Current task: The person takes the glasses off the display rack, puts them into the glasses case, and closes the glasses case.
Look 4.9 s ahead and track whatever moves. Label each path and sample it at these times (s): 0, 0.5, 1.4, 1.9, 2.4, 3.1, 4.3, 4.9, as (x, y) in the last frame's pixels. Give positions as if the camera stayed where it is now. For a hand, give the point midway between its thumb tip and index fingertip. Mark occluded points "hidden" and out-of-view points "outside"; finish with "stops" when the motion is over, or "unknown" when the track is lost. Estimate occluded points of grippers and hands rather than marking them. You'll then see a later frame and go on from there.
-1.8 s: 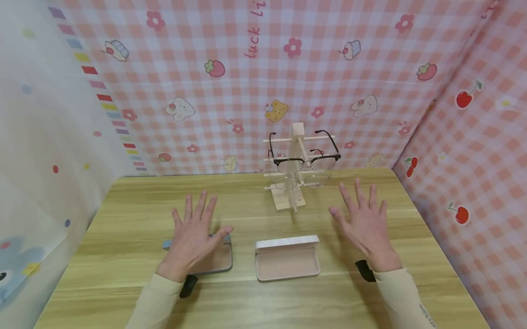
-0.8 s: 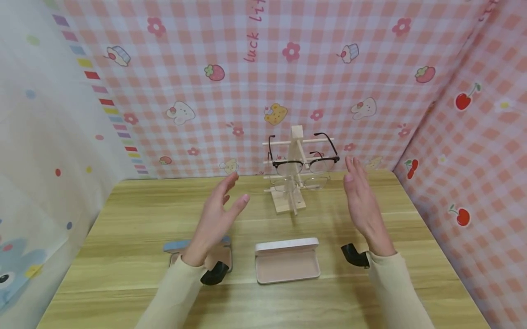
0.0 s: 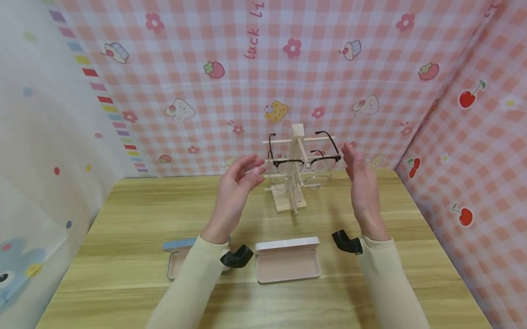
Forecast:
black-framed glasses: (306, 165) (306, 165) (306, 165) (308, 164) (305, 174) (293, 189) (280, 206) (280, 207)
left hand: (258, 162) (266, 159) (270, 156) (271, 156) (266, 164) (255, 181) (246, 199) (247, 201)
right hand: (346, 149) (338, 153) (335, 149) (338, 148) (336, 156) (326, 176) (307, 201) (306, 205)

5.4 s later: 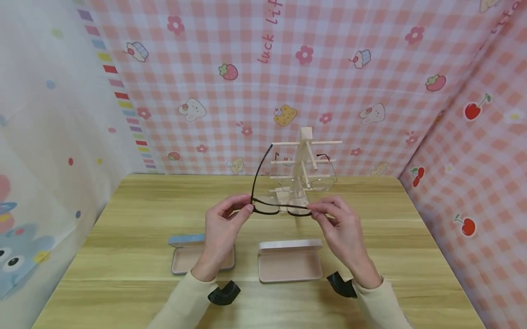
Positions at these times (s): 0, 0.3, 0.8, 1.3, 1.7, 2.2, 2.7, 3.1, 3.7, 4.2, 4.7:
black-framed glasses: (283, 208) (281, 209) (280, 213) (279, 214) (279, 216) (282, 221) (284, 230) (287, 237) (290, 250) (290, 257) (289, 262)
left hand: (252, 201) (251, 201) (252, 207) (253, 211) (252, 214) (256, 221) (257, 229) (259, 235) (262, 243) (263, 250) (264, 253)
right hand: (308, 209) (305, 210) (303, 210) (303, 211) (303, 213) (305, 215) (309, 224) (310, 232) (311, 241) (312, 248) (313, 254)

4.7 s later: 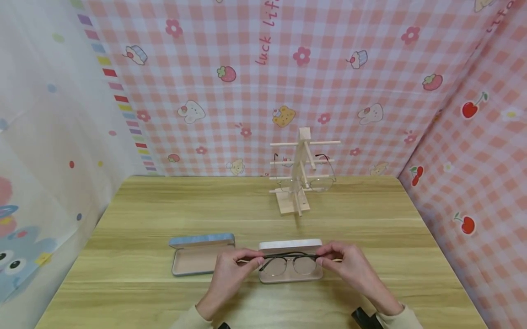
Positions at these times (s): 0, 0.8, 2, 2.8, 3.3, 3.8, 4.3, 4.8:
left hand: (264, 253) (265, 259) (265, 258) (255, 250) (257, 234) (263, 236) (265, 240) (266, 246)
right hand: (313, 254) (312, 255) (312, 257) (322, 246) (321, 230) (310, 234) (309, 239) (309, 246)

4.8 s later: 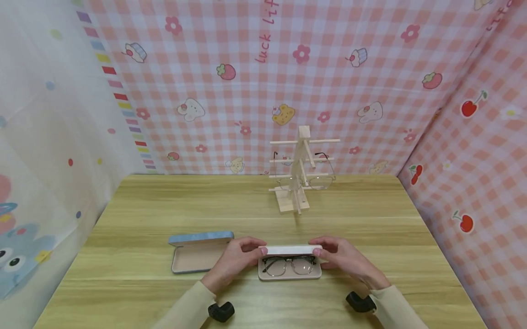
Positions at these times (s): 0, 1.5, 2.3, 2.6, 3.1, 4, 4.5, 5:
left hand: (266, 244) (266, 258) (266, 241) (264, 225) (263, 195) (269, 177) (272, 175) (274, 176)
right hand: (308, 244) (307, 258) (314, 237) (321, 220) (329, 196) (333, 173) (333, 170) (330, 170)

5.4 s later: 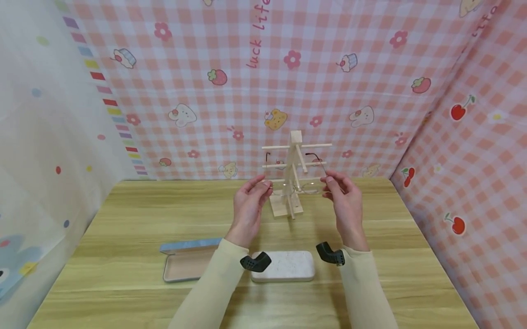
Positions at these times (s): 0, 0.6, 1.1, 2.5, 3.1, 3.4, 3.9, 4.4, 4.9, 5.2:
thin gold-framed glasses: (297, 186) (297, 195) (295, 210) (287, 234) (280, 233) (279, 231) (276, 229) stops
left hand: (266, 179) (264, 185) (264, 196) (256, 224) (249, 224) (248, 223) (247, 219) (247, 218) (246, 220) (246, 223)
right hand: (323, 174) (323, 180) (322, 195) (312, 227) (305, 226) (302, 227) (300, 227) (298, 225) stops

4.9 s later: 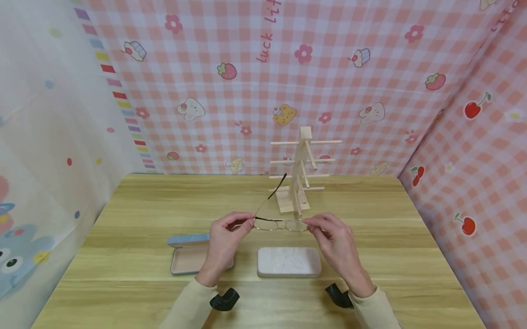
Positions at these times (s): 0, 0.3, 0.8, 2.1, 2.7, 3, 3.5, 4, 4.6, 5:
thin gold-framed glasses: (281, 225) (280, 225) (278, 226) (260, 232) (246, 237) (237, 240) (224, 248) (206, 255) (197, 258) (199, 257)
left hand: (254, 216) (253, 219) (251, 222) (234, 231) (219, 236) (210, 237) (196, 243) (181, 247) (174, 249) (177, 249)
right hand: (304, 222) (303, 222) (301, 222) (285, 226) (271, 232) (262, 234) (247, 244) (233, 248) (224, 250) (226, 248)

